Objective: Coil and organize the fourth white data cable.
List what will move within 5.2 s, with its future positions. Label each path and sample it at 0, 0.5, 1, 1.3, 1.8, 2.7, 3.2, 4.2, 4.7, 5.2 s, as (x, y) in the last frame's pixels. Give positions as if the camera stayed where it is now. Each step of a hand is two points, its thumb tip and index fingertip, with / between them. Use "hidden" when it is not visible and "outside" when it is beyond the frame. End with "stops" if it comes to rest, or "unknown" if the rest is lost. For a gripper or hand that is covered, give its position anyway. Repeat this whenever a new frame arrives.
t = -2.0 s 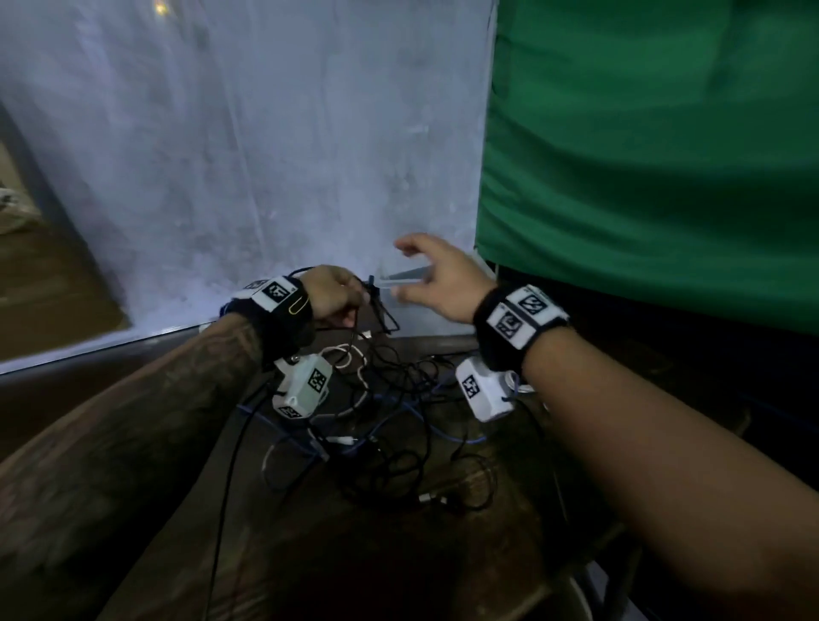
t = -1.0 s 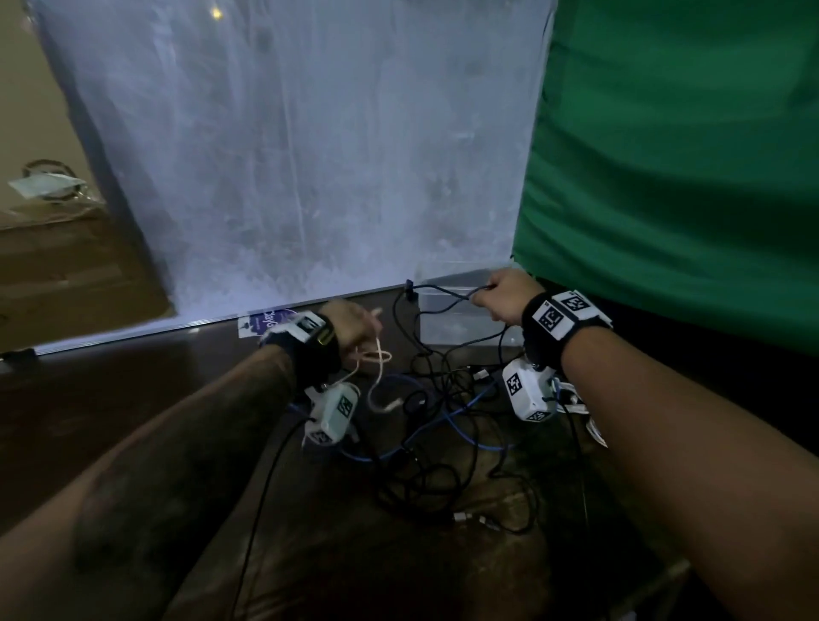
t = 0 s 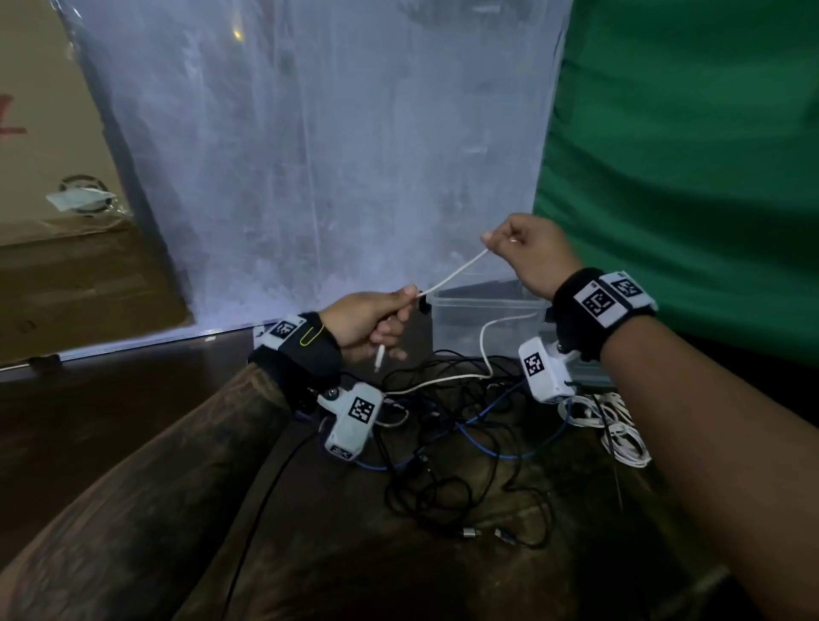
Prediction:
white data cable: (453, 275) (424, 315) (419, 347) (451, 331) (418, 344) (449, 337) (420, 324) (402, 325) (440, 343) (440, 329)
left hand: (414, 286)/(407, 315) (405, 288)/(416, 276) (415, 326)/(426, 323) (444, 340)/(458, 348) (405, 305)/(415, 298) (449, 324)/(463, 322) (415, 302)/(428, 304) (384, 289)/(397, 282) (429, 330)/(436, 349) (427, 300)/(424, 317)
right hand: (483, 234)/(498, 252) (441, 325)/(459, 341) (416, 351)/(414, 355) (468, 308)/(460, 319) (430, 366)/(416, 366) (469, 326)/(461, 340) (442, 343)/(439, 353) (421, 370)/(410, 376) (459, 318)/(457, 333) (467, 319)/(457, 325)

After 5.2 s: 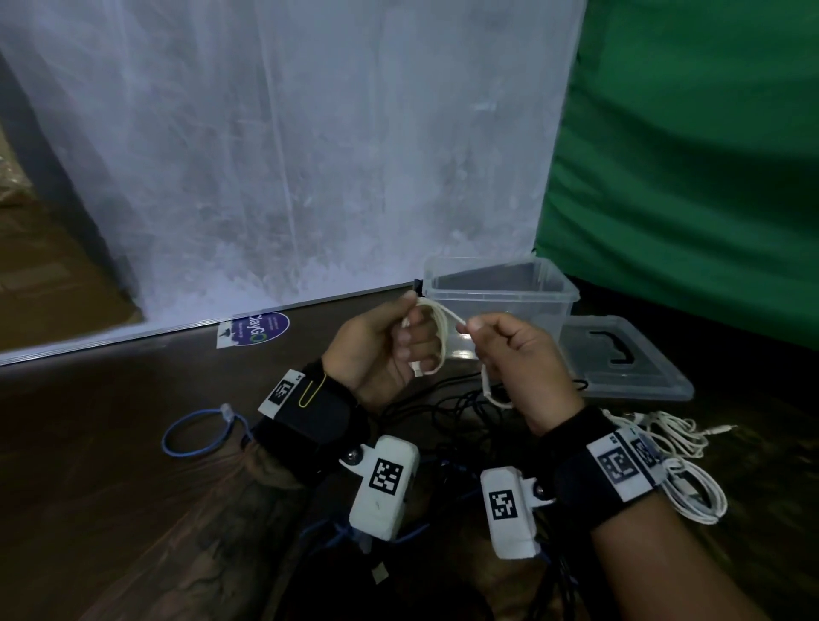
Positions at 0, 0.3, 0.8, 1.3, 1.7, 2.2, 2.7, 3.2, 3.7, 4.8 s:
white data cable: (438, 333) (421, 330) (437, 328) (413, 323) (419, 322) (442, 324) (458, 351) (458, 364) (475, 408) (453, 349)
left hand: (419, 296)/(416, 321) (399, 287)/(391, 319) (411, 295)/(425, 316) (388, 290)/(369, 318) (391, 288)/(375, 318) (425, 303)/(434, 323) (460, 333)/(444, 362) (469, 347)/(460, 372) (481, 369)/(478, 398) (440, 335)/(456, 349)
right hand: (474, 320)/(460, 328) (447, 337)/(425, 329) (464, 328)/(449, 312) (446, 348)/(436, 343) (477, 331)/(473, 326) (439, 350)/(450, 310) (472, 317)/(461, 343) (474, 327)/(473, 332) (602, 269)/(609, 268) (439, 383)/(452, 316)

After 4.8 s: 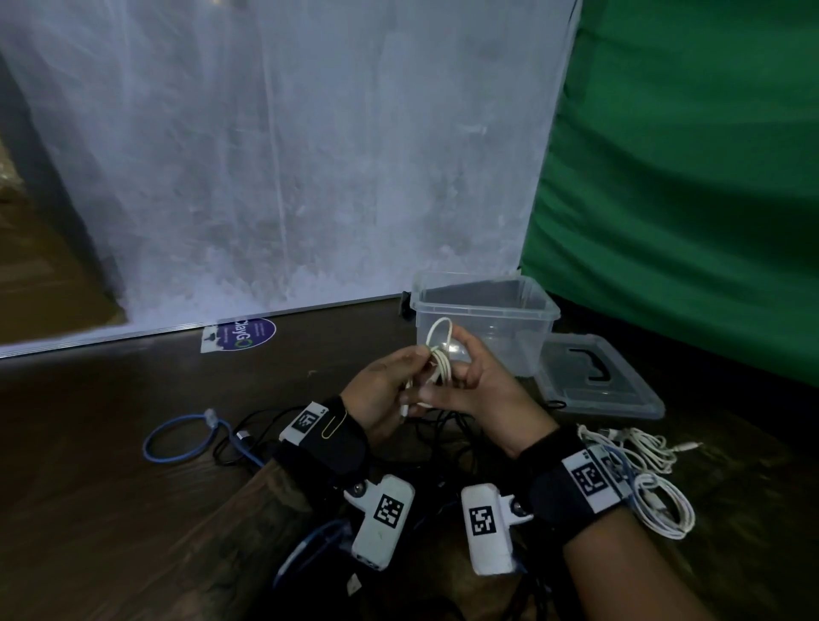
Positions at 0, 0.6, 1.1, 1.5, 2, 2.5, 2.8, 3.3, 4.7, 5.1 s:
white data cable: (438, 361) (444, 361) (448, 380) (442, 387) (437, 385) (442, 384) (448, 395) (450, 391) (442, 357) (569, 382)
black data cable: (445, 433) (445, 433) (445, 433) (445, 433) (445, 433) (445, 433) (445, 433) (445, 433) (445, 433) (508, 463)
left hand: (426, 347)/(441, 361) (430, 347)/(447, 356) (456, 361)/(450, 376) (462, 374)/(447, 387) (449, 387)/(444, 380) (456, 368)/(442, 388) (454, 356)/(453, 387) (443, 366)/(442, 384) (418, 339)/(431, 340) (457, 419)/(445, 428)
right hand: (423, 394)/(438, 329) (420, 382)/(435, 343) (456, 344)/(465, 357) (461, 356)/(471, 332) (456, 361)/(450, 353) (468, 346)/(462, 334) (481, 336)/(472, 333) (526, 316)/(521, 312) (460, 360)/(464, 345) (580, 375)/(587, 367)

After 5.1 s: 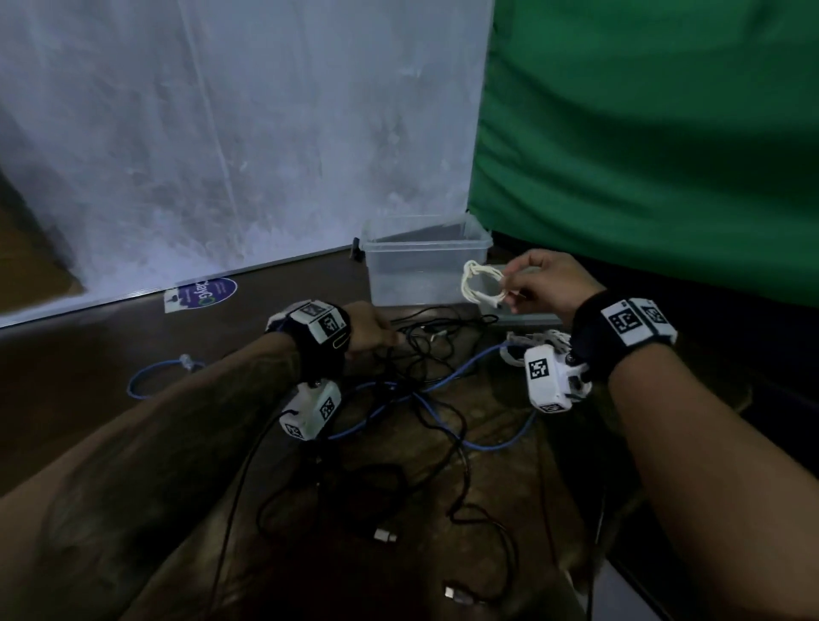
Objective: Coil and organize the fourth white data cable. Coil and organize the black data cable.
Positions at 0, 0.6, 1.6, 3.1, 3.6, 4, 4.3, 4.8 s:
white data cable: (482, 284) (586, 356) stops
black data cable: (429, 339) (435, 336) (408, 207) (351, 178) (328, 226) (299, 288) (310, 291) (323, 292)
left hand: (407, 336)/(398, 345) (388, 320)/(385, 325) (372, 262)/(370, 272) (325, 190)/(334, 204) (333, 246)/(350, 237) (312, 262)/(321, 259) (349, 285)/(360, 288) (338, 281)/(353, 282)
right hand: (504, 288)/(508, 279) (607, 357)/(616, 358) (466, 136)/(466, 149) (380, 198)/(378, 225) (379, 240)/(378, 262) (332, 314)/(336, 336) (352, 282)/(342, 298) (376, 301)/(368, 312)

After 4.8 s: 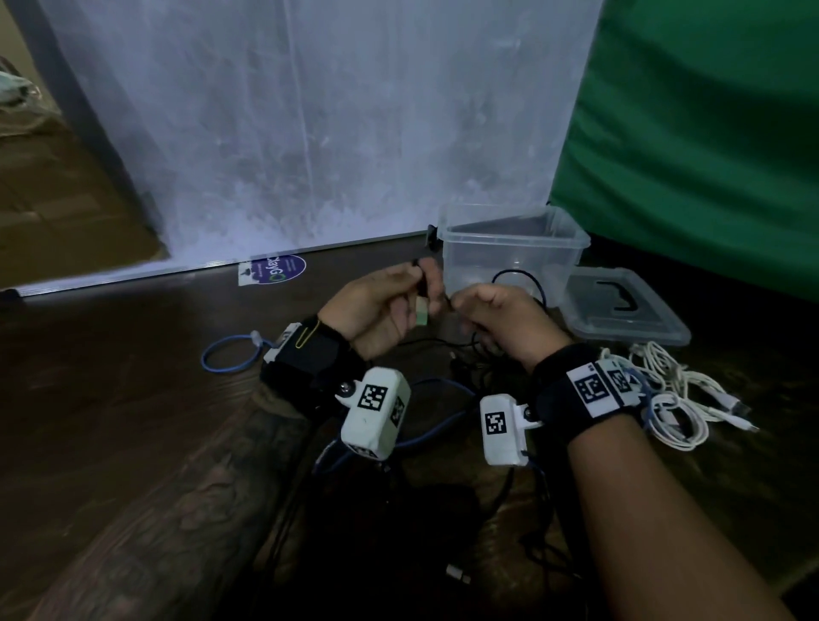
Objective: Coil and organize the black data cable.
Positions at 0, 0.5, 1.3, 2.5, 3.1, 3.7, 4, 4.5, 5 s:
black data cable: (425, 292) (424, 293) (394, 286) (399, 287) (443, 287) (380, 284) (454, 300) (396, 251) (361, 245)
left hand: (422, 273)/(440, 277) (418, 287)/(431, 287) (368, 250)/(382, 248) (384, 254)/(401, 254) (434, 267)/(452, 269) (363, 248)/(381, 254) (444, 287)/(439, 318) (378, 229)/(380, 254) (333, 222)/(352, 216)
right hand: (456, 298)/(447, 311) (434, 324)/(424, 324) (430, 340)/(417, 346) (430, 329)/(411, 330) (467, 287)/(458, 296) (430, 340)/(414, 340) (465, 290)/(454, 291) (471, 298)/(468, 278) (437, 321)/(429, 321)

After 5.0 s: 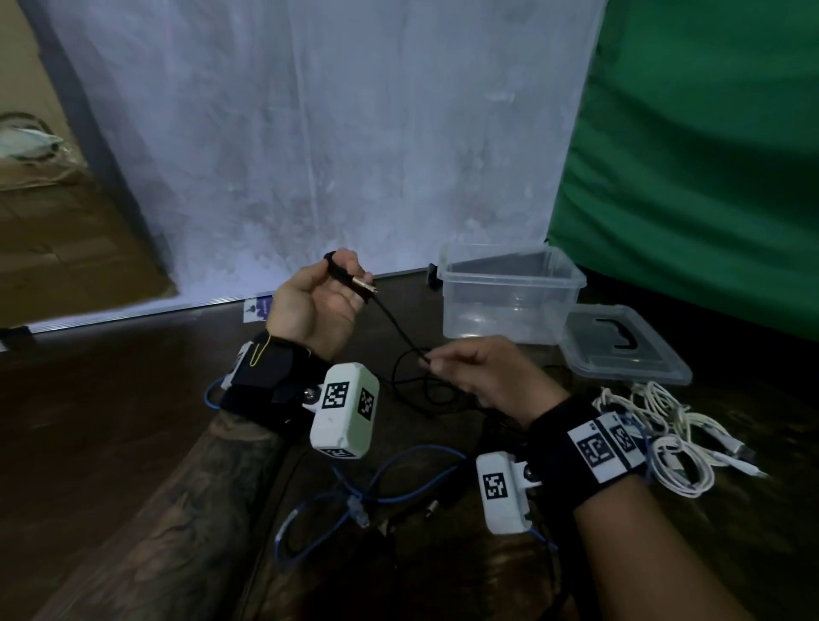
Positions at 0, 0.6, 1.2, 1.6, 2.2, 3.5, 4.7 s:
black data cable: (358, 287) (438, 327) (362, 290) (446, 333) (375, 300) (435, 328) (425, 318)
left hand: (332, 265)/(350, 259) (432, 299)/(439, 331) (345, 267)/(363, 264) (439, 323)/(431, 353) (360, 261)/(355, 290) (423, 292)/(438, 323) (400, 277)/(397, 311)
right hand: (432, 360)/(424, 360) (477, 311)/(463, 312) (422, 370)/(405, 371) (465, 322)/(454, 327) (464, 317)/(473, 362) (457, 319)/(436, 310) (484, 319)/(477, 305)

